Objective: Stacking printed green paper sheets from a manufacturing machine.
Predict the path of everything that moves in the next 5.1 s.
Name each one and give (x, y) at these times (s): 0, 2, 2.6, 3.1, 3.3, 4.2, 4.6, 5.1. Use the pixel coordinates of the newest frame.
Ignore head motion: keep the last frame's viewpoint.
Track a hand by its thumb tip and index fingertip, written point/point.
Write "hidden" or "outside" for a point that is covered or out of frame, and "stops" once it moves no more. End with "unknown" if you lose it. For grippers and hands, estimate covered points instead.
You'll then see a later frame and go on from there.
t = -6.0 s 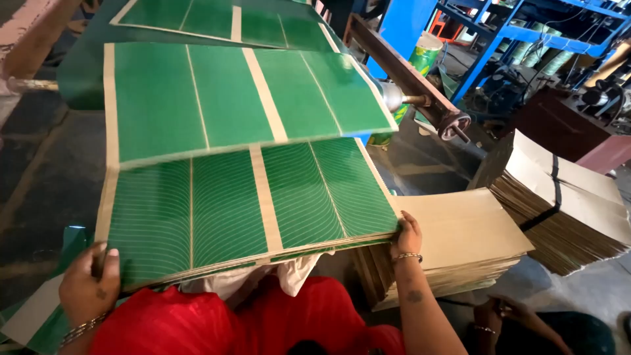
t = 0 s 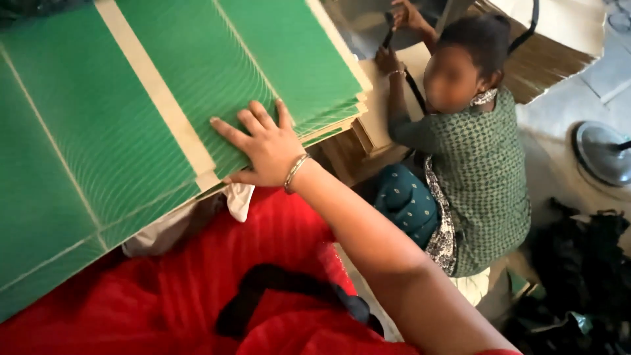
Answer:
thick stack of green printed sheets: (148, 128) (167, 113) (163, 128) (164, 133) (181, 143) (173, 118) (170, 127) (161, 118)
right hand: (233, 185)/(214, 121) (235, 174)/(217, 116) (236, 169)/(222, 109) (242, 168)/(238, 111) (247, 159)/(245, 106) (371, 94)/(368, 98) (366, 88)/(357, 87) (363, 95)/(359, 89)

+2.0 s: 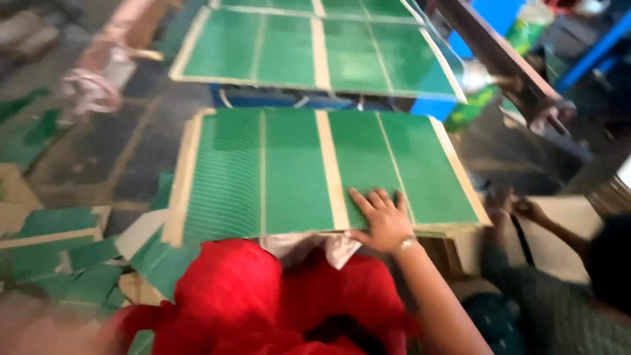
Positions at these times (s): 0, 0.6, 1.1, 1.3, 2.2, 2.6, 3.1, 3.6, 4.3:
thick stack of green printed sheets: (320, 176) (315, 184) (314, 188) (319, 199) (313, 178) (312, 184) (310, 177) (313, 184) (308, 188)
left hand: (149, 235)/(113, 166) (192, 212)/(171, 194) (180, 223)/(177, 224) (177, 222)/(163, 218) (180, 221)/(170, 203) (185, 220)/(176, 198) (155, 223)/(161, 203) (172, 218)/(156, 197) (162, 222)/(149, 206)
right hand: (347, 237)/(353, 189) (350, 234)/(359, 185) (356, 235)/(370, 190) (362, 230)/(376, 189) (482, 215)/(476, 217) (480, 208)/(470, 204) (473, 213)/(471, 207) (485, 207)/(475, 204) (479, 207)/(478, 207)

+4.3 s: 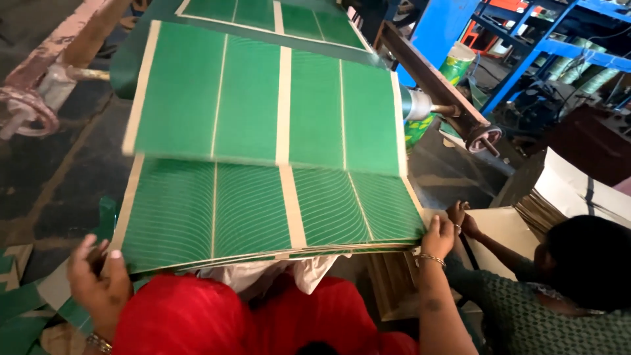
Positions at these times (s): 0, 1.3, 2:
left hand: (114, 254)/(98, 237) (117, 253)/(119, 247) (117, 261)/(115, 234)

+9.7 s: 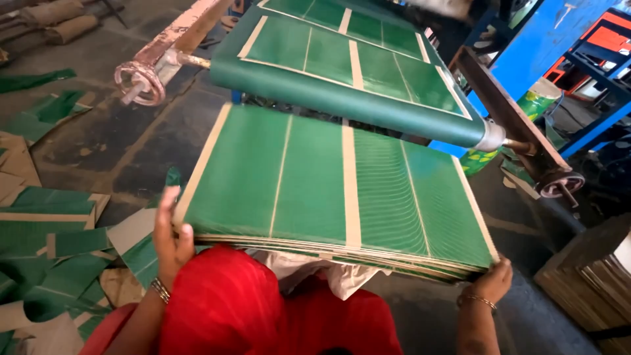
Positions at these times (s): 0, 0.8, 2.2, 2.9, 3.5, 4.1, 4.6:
thick stack of green printed sheets: (335, 192) (342, 211) (340, 192) (345, 204) (340, 187) (338, 204) (336, 194)
left hand: (188, 221)/(167, 191) (199, 218)/(186, 194) (191, 218)/(160, 188) (196, 216)/(189, 210) (189, 211)/(185, 195) (182, 194)/(198, 206) (186, 196)/(198, 207)
right hand: (508, 261)/(497, 252) (504, 257)/(493, 252) (374, 244)/(392, 215) (384, 244)/(403, 221) (399, 241)/(410, 216) (507, 248)/(470, 244) (490, 244)/(472, 243)

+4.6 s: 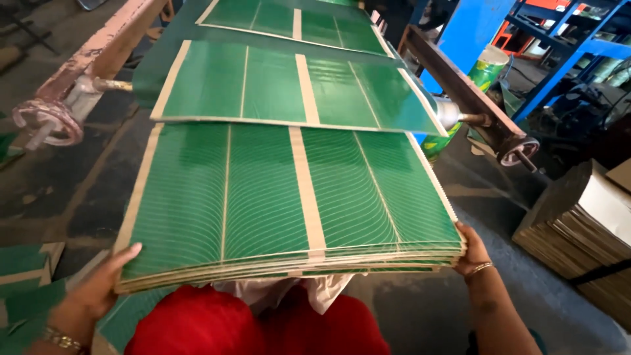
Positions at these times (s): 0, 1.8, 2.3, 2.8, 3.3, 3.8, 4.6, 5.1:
thick stack of green printed sheets: (291, 205) outside (399, 351) (399, 351) (399, 351) (399, 351) hidden hidden
thin stack of green printed sheets: hidden (339, 240) (339, 240) (339, 240) (315, 252) (292, 217) (272, 253) (272, 224)
left hand: (127, 237)/(148, 245) (437, 265)/(427, 268) (429, 336)/(419, 316) (326, 268)/(330, 239) (148, 254)/(137, 250) (153, 257)/(134, 249) (130, 265)/(122, 259) (158, 259)/(134, 254)

